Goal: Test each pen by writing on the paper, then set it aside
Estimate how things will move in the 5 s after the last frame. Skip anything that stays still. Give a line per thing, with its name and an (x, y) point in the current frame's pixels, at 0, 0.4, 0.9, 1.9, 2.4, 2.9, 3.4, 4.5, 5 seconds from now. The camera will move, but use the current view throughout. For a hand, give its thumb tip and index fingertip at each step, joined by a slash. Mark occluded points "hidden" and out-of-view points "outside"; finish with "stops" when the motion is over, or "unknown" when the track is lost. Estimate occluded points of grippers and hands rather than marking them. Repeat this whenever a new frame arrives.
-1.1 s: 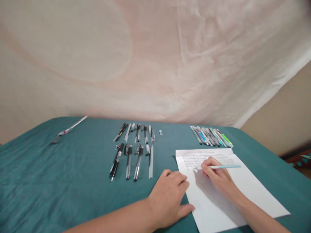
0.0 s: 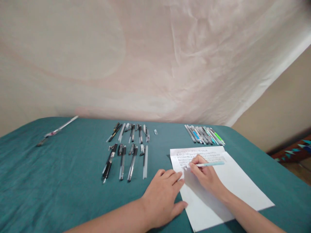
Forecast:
light blue and white pen: (206, 164) (206, 165) (205, 160) (180, 149) (183, 172) (190, 188) (187, 190) (167, 158) (173, 148)
small clear and blue pen cap: (156, 132) (156, 132) (156, 132) (167, 144) (165, 159) (164, 159) (166, 161) (153, 150) (163, 139)
left hand: (190, 207)/(188, 183) (190, 208)/(189, 183) (186, 200)/(186, 186) (170, 165)/(173, 165) (167, 159)/(165, 154) (164, 156)/(163, 155) (167, 159)/(166, 159) (155, 149)/(151, 146) (161, 154)/(155, 146)
right hand: (191, 164)/(194, 169) (192, 164)/(194, 170) (190, 153)/(186, 156) (170, 149)/(171, 143) (174, 172)/(171, 159) (178, 180)/(175, 179) (174, 178)/(168, 173) (183, 167)/(177, 162) (183, 154)/(181, 156)

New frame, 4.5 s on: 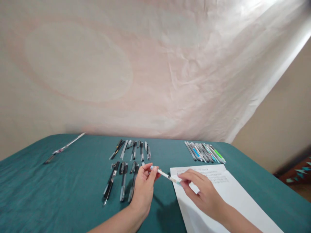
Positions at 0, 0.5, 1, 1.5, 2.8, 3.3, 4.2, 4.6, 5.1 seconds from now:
light blue and white pen: (169, 177) (175, 166) hidden hidden hidden hidden hidden hidden hidden
small clear and blue pen cap: (155, 169) (165, 156) hidden hidden hidden hidden hidden hidden hidden
frosted clear pen barrel: (145, 180) (145, 180) (145, 180) (145, 180) (157, 173) (162, 171) (163, 166) (163, 168) (148, 160)
thin black ink refill: hidden hidden hidden hidden hidden hidden (161, 160) (161, 159) (183, 153)
left hand: (157, 167)/(154, 165) (163, 173)/(157, 164) (172, 189)/(173, 178) (170, 195)/(175, 184) (169, 209)/(163, 196) (170, 195)/(166, 199) (164, 179)/(163, 179) (169, 179)/(166, 179) (159, 165)/(158, 165)
right hand: (184, 187)/(178, 181) (184, 173)/(183, 176) (191, 153)/(192, 155) (191, 153)/(194, 154) (159, 182)/(157, 182) (162, 176)/(162, 169) (166, 169)/(162, 166) (161, 169)/(161, 168) (182, 154)/(180, 155)

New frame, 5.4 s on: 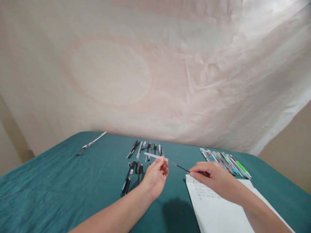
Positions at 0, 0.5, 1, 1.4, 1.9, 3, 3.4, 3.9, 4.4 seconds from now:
frosted clear pen barrel: (156, 156) (160, 159) (166, 165) (153, 149) (154, 153) (168, 174) stops
left hand: (163, 158)/(163, 159) (168, 162)/(169, 164) (173, 166)/(173, 166) (158, 148)/(160, 147) (162, 153)/(164, 153) (178, 176)/(177, 178) (178, 177)/(177, 179) (178, 178)/(178, 181) (179, 180)/(179, 183)
right hand: (192, 173)/(193, 182) (191, 174)/(191, 182) (189, 168)/(184, 163) (172, 176)/(169, 176) (165, 179)/(161, 175) (186, 184)/(184, 183) (186, 183)/(183, 183) (185, 185)/(185, 186) (185, 184)/(187, 196)

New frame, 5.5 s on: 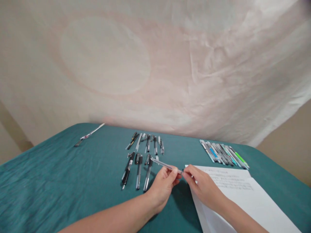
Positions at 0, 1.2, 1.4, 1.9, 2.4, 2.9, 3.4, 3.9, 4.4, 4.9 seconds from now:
frosted clear pen barrel: (167, 166) (167, 165) (167, 165) (167, 165) (183, 174) (215, 161) (227, 186) stops
small black pen end plug: hidden hidden hidden hidden (194, 193) (233, 167) (248, 190) (247, 188) stops
left hand: (179, 169)/(178, 171) (179, 170)/(178, 171) (179, 169)/(177, 170) (179, 169)/(178, 171) (190, 180)/(191, 187) (202, 210)/(208, 208) (206, 221)/(209, 209) (205, 223)/(208, 209) stops
right hand: (185, 174)/(186, 180) (184, 174)/(186, 180) (184, 174)/(186, 181) (184, 175)/(185, 182) (190, 170)/(182, 165) (203, 157)/(195, 153) (211, 181)/(211, 186) (211, 182)/(214, 189) stops

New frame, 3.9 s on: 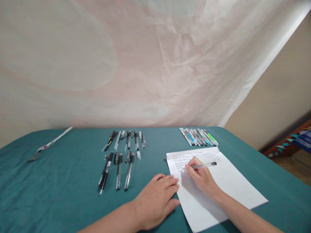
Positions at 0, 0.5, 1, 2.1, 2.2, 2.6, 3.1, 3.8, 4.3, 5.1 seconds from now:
frosted clear pen barrel: (200, 166) (199, 167) (200, 167) (200, 167) (201, 167) (202, 166) (201, 170) (201, 169) (199, 169) (188, 169)
small black pen end plug: (214, 164) (213, 165) (213, 165) (212, 164) (214, 164) (215, 163) (217, 174) (217, 180) (211, 180) (207, 172)
frosted clear pen cap: (138, 155) (138, 155) (138, 155) (138, 155) (138, 155) (138, 155) (138, 155) (147, 161) (154, 166) (164, 167)
right hand: (187, 165)/(190, 171) (187, 166)/(189, 171) (187, 167)/(190, 172) (187, 167)/(190, 172) (188, 167)/(190, 172) (189, 166)/(191, 171) (187, 166)/(187, 168) (194, 162)/(188, 160) (190, 164)/(188, 162) (189, 167)/(185, 170)

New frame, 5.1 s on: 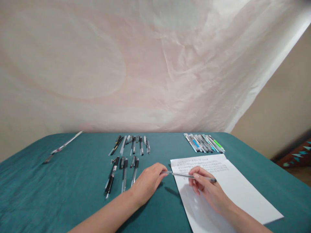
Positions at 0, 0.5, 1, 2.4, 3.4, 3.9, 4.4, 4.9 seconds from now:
frosted clear pen barrel: (193, 177) (191, 179) (191, 180) (221, 144) (224, 146) (216, 146) stops
frosted clear pen cap: (169, 173) (172, 177) (173, 179) (212, 134) hidden hidden hidden hidden
clear pen with black grip: (148, 147) (148, 147) (148, 147) (148, 147) (148, 147) (148, 147) (147, 146) (156, 148)
left hand: (166, 175)/(168, 175) (171, 180)/(172, 181) (171, 180)/(171, 182) (170, 181)/(171, 171) (169, 183)/(171, 174) (167, 181)/(170, 175) stops
right hand: (194, 174)/(190, 177) (192, 176)/(189, 180) (193, 177)/(189, 183) (226, 150)/(226, 151) (218, 143)/(218, 143) (153, 151)/(150, 148) (147, 153)/(144, 153) (156, 158)/(152, 157)

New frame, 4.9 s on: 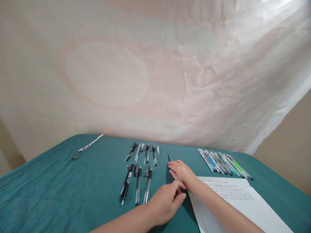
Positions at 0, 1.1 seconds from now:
clear pen with black grip: (170, 159) (174, 164)
left hand: (184, 196)/(187, 192) (174, 180)/(172, 175)
right hand: (171, 170)/(166, 168) (173, 163)/(171, 162)

